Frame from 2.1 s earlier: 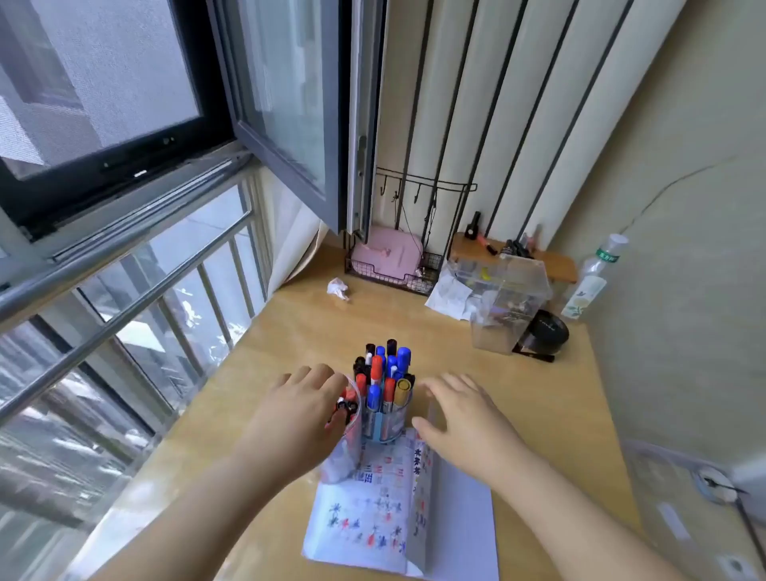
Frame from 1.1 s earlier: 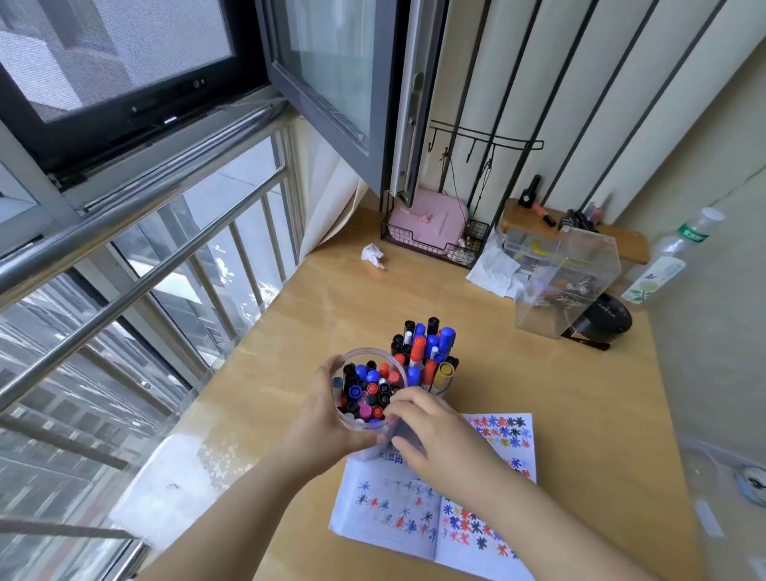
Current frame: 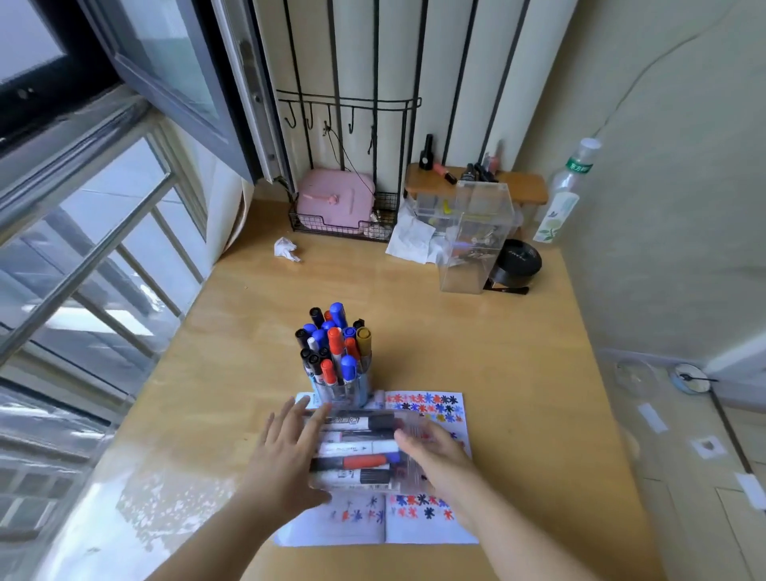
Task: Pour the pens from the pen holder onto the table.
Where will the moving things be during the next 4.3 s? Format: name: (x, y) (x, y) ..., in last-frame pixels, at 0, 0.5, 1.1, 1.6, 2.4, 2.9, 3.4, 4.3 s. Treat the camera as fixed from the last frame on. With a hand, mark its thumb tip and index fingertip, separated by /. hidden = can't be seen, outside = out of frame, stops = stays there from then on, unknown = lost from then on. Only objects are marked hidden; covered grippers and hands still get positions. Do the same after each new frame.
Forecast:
clear plastic jar: (365, 452) (345, 434) (265, 453) (305, 451) (398, 417) (386, 432) (438, 376) (385, 291)
bunch of assorted markers: (359, 452) (338, 434) (255, 458) (294, 456) (405, 416) (399, 431) (447, 380) (398, 301)
left hand: (325, 539)/(320, 417) (312, 511)/(299, 408) (245, 512)/(215, 447) (283, 512)/(254, 434) (379, 450)/(348, 378) (374, 480)/(343, 393) (433, 413)/(419, 319) (356, 280)/(362, 238)
right hand: (388, 427)/(399, 420) (371, 412)/(392, 391) (369, 356)/(381, 318) (368, 383)/(368, 382) (451, 381)/(429, 397) (453, 394)/(437, 401) (487, 373)/(477, 375) (444, 314)/(435, 313)

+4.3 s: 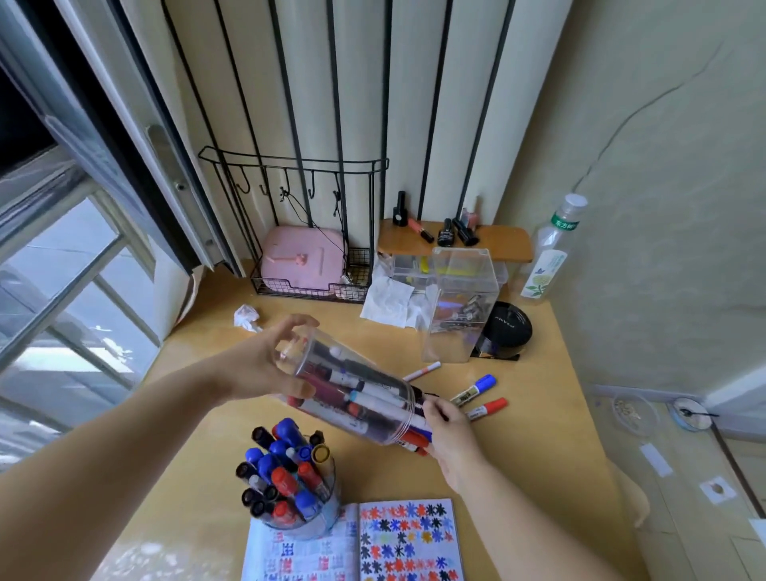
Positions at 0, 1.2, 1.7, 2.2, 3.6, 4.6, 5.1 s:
clear plastic jar: (353, 389) (279, 384) (284, 378) (294, 386) (284, 371) (169, 410) (197, 442)
bunch of assorted markers: (369, 401) (366, 420) (364, 415) (372, 428) (403, 429) (428, 417) (428, 417)
left hand: (311, 396)/(322, 331) (249, 390)/(253, 320) (234, 386)/(260, 308) (249, 395)/(267, 327) (244, 392)/(256, 316) (201, 466)/(138, 353) (230, 477)/(171, 423)
right hand: (426, 404)/(416, 401) (399, 461)/(380, 415) (341, 451)/(371, 371) (397, 420)/(391, 388) (406, 438)/(390, 401) (214, 432)/(190, 415) (283, 535)/(309, 418)

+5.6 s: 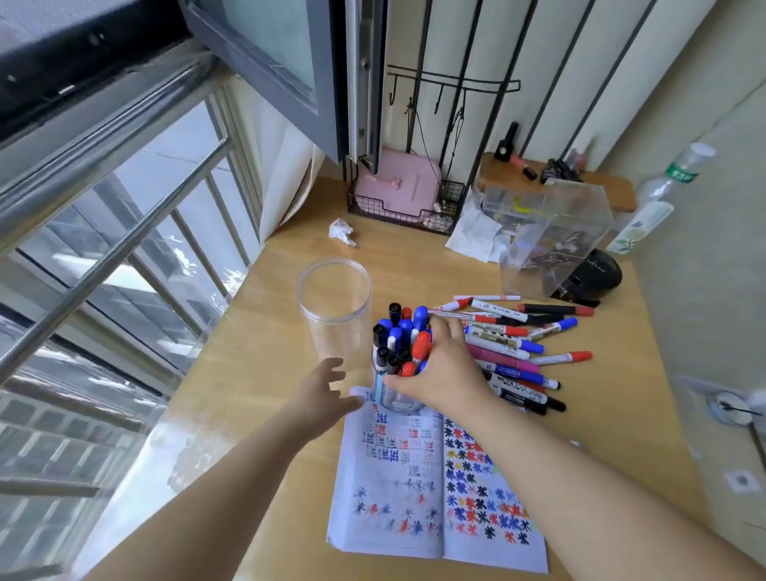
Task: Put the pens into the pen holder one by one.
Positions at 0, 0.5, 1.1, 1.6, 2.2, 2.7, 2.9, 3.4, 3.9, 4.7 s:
blue divided pen holder: (399, 383) (442, 372) (420, 369) (409, 371) (408, 371) (432, 353) (429, 353) (429, 346) (425, 337) (425, 322)
bunch of red, blue and black markers: (402, 341) (479, 348) (462, 343) (451, 347) (455, 350) (479, 352) (483, 355) (490, 365) (492, 359) (498, 347)
left hand: (363, 396)/(340, 357) (452, 410)/(433, 326) (455, 387)/(427, 315) (446, 385)/(421, 313) (447, 391)/(427, 311) (449, 379)/(459, 297) (443, 383)/(443, 304) (432, 363)/(448, 288) (424, 346)/(462, 282) (425, 339)/(448, 264)
right hand: (383, 377)/(414, 325) (464, 363)/(479, 358) (512, 322)/(499, 339) (517, 352)/(517, 359) (516, 323)/(507, 325) (509, 324)/(506, 329) (525, 331)/(521, 331) (508, 344)/(502, 340) (465, 340)/(469, 303) (498, 326)/(488, 300)

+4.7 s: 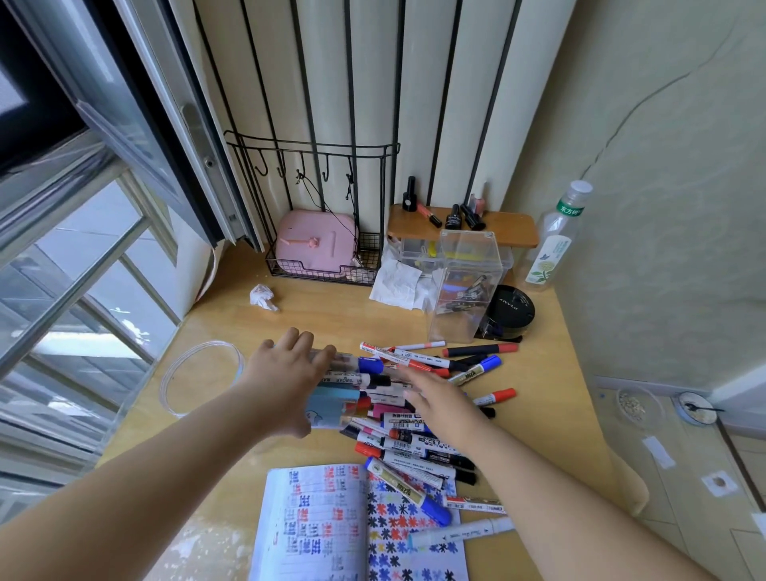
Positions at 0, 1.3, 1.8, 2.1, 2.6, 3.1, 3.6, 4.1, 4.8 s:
blue divided pen holder: (328, 395) (340, 393) (341, 387) (336, 377) (339, 372) (337, 365) (337, 365) (336, 364) (358, 377)
bunch of red, blue and black markers: (401, 413) (411, 407) (407, 406) (409, 402) (404, 400) (412, 400) (416, 404) (414, 402) (420, 398)
left hand: (319, 419)/(339, 335) (331, 423)/(348, 337) (327, 412)/(353, 331) (322, 409)/(347, 327) (306, 438)/(326, 343) (327, 392)/(343, 311) (328, 391)/(344, 311) (327, 391)/(344, 310) (357, 420)/(350, 326)
right hand: (402, 389)/(394, 360) (416, 414)/(427, 380) (415, 396)/(404, 372) (421, 396)/(419, 373) (379, 365)/(378, 351) (419, 374)/(416, 365) (428, 372)/(424, 353) (413, 374)/(404, 353) (421, 385)/(416, 366)

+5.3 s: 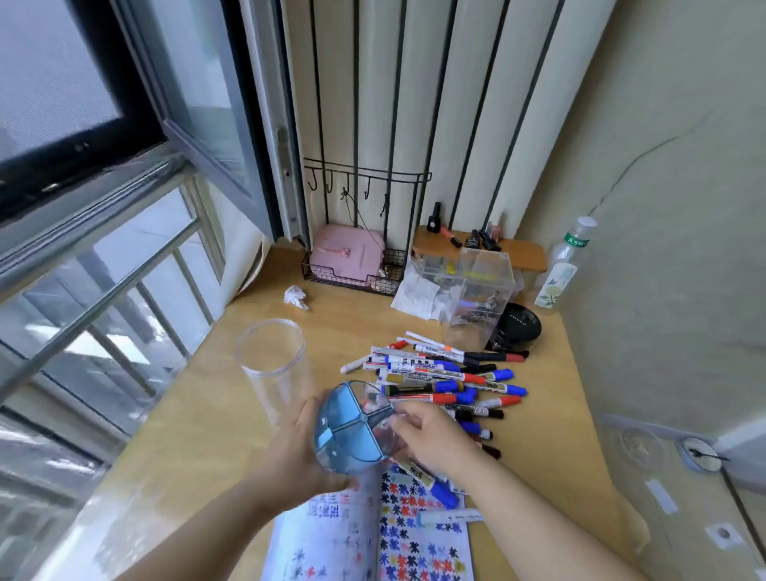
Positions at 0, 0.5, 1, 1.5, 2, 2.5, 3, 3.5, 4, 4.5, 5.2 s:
blue divided pen holder: (356, 429) (277, 442) (291, 442) stops
white and gold marker with blue end: (426, 482) (426, 482) (426, 482) (426, 482) (426, 482) (422, 482) (450, 501) (418, 526) (397, 546) (419, 576) outside
blue marker cap: (444, 495) (444, 495) (444, 495) (444, 495) (444, 495) (439, 497) (423, 539) (387, 526) (384, 540) (394, 564) (399, 572)
left hand: (361, 482)/(337, 388) (301, 490)/(260, 424) (315, 487)/(284, 439) (338, 532)/(343, 515) (376, 518)/(380, 504) (397, 532)/(402, 503) (393, 562)/(388, 544) (384, 533)/(385, 524) (379, 557)/(375, 545) (391, 576)/(387, 556) outside/(390, 566)
right hand: (390, 417)/(379, 417) (387, 471)/(376, 466) (432, 523)/(423, 517) (451, 534)/(440, 526) (486, 514)/(476, 502) (430, 492)/(439, 490) (423, 529)/(424, 554) (410, 543)/(418, 521) (385, 563)/(392, 543) (389, 580)/(395, 577) outside

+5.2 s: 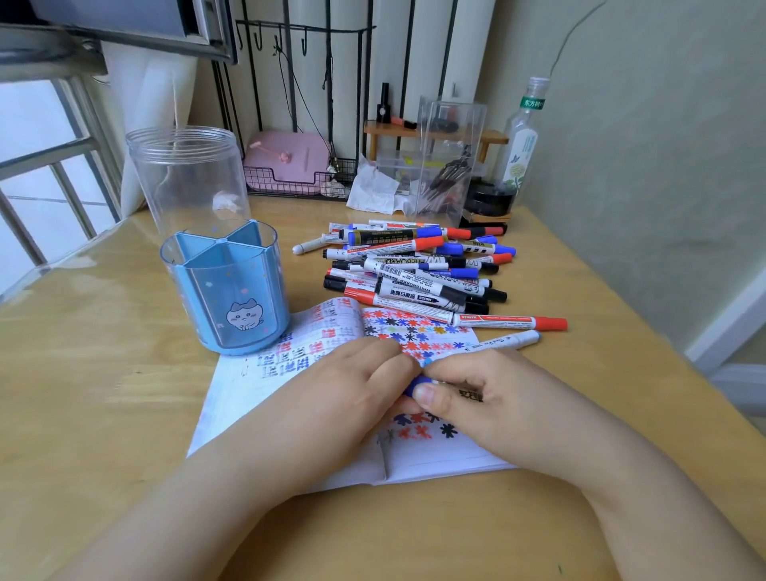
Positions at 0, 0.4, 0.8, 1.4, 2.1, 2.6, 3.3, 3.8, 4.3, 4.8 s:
white and gold marker with blue end: (461, 392) (445, 408) (424, 430) (524, 501) (489, 413) (462, 423) (467, 424) (459, 428) (487, 389) (429, 325)
blue marker cap: (418, 385) (389, 380) (401, 414) (338, 461) (351, 402) (339, 408) (342, 405) (340, 406) (349, 383) (321, 342)
left hand: (416, 391)/(403, 387) (403, 385)/(385, 401) (403, 442)/(375, 427) (366, 461)/(360, 460) (370, 420)/(371, 395) (358, 427)/(363, 399) (361, 422)/(366, 397) (364, 426)/(366, 397) (372, 395)/(371, 384) (332, 351)/(342, 350)
right hand: (408, 386)/(422, 414) (433, 430)/(426, 405) (398, 422)/(417, 421) (459, 447)/(447, 391) (424, 385)/(416, 417) (404, 421)/(427, 436) (409, 424)/(438, 441) (398, 427)/(426, 441) (422, 394)/(433, 389) (405, 314)/(416, 337)

